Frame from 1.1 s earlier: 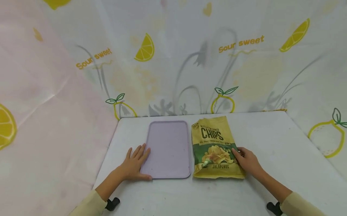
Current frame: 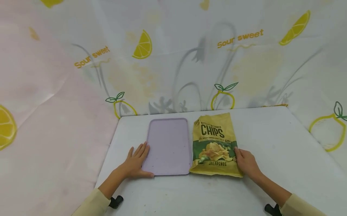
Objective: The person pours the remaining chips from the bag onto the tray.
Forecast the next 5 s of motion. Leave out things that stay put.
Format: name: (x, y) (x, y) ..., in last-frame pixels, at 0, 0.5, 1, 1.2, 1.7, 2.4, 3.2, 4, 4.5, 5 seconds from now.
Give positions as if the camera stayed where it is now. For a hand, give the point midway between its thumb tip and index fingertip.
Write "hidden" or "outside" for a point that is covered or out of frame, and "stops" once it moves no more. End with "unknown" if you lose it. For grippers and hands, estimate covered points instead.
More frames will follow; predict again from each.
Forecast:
yellow and green chip bag: (215, 145) (221, 142) (216, 142) (214, 143) (211, 150) (204, 133) (196, 128) (197, 137) (194, 134) (198, 140)
right hand: (232, 154) (240, 150) (243, 144) (239, 143) (231, 142) (227, 133) (217, 129) (216, 136) (214, 135) (217, 138)

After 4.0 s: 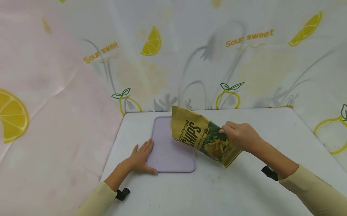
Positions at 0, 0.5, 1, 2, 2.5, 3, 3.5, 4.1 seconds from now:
yellow and green chip bag: (204, 136) (201, 132) (205, 138) (211, 137) (211, 138) (211, 138) (211, 132) (211, 130)
right hand: (223, 134) (222, 134) (224, 137) (232, 137) stops

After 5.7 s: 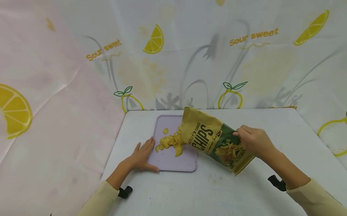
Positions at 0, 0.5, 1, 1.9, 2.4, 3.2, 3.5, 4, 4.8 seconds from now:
yellow and green chip bag: (216, 139) (214, 138) (214, 134) (213, 134) (212, 125) (213, 134) stops

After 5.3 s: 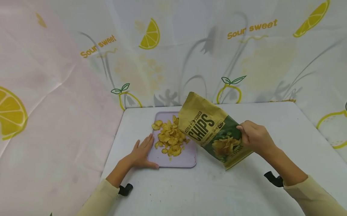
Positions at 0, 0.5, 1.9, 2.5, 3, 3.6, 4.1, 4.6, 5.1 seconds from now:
yellow and green chip bag: (213, 130) (214, 129) (210, 125) (210, 125) (212, 127) (214, 130) (214, 130) (215, 121) (214, 129)
right hand: (239, 132) (240, 133) (238, 131) (238, 133) (239, 132) (240, 133) (240, 133) (246, 128) (240, 133)

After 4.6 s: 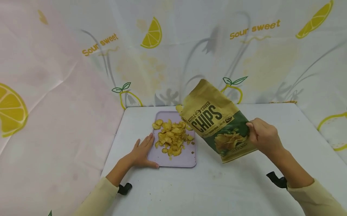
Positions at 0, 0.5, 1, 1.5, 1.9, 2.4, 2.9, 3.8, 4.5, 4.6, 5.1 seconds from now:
yellow and green chip bag: (216, 121) (214, 130) (212, 127) (213, 125) (213, 132) (215, 132) (214, 130) (216, 129) (216, 131) (216, 131) (215, 128)
right hand: (247, 128) (241, 134) stops

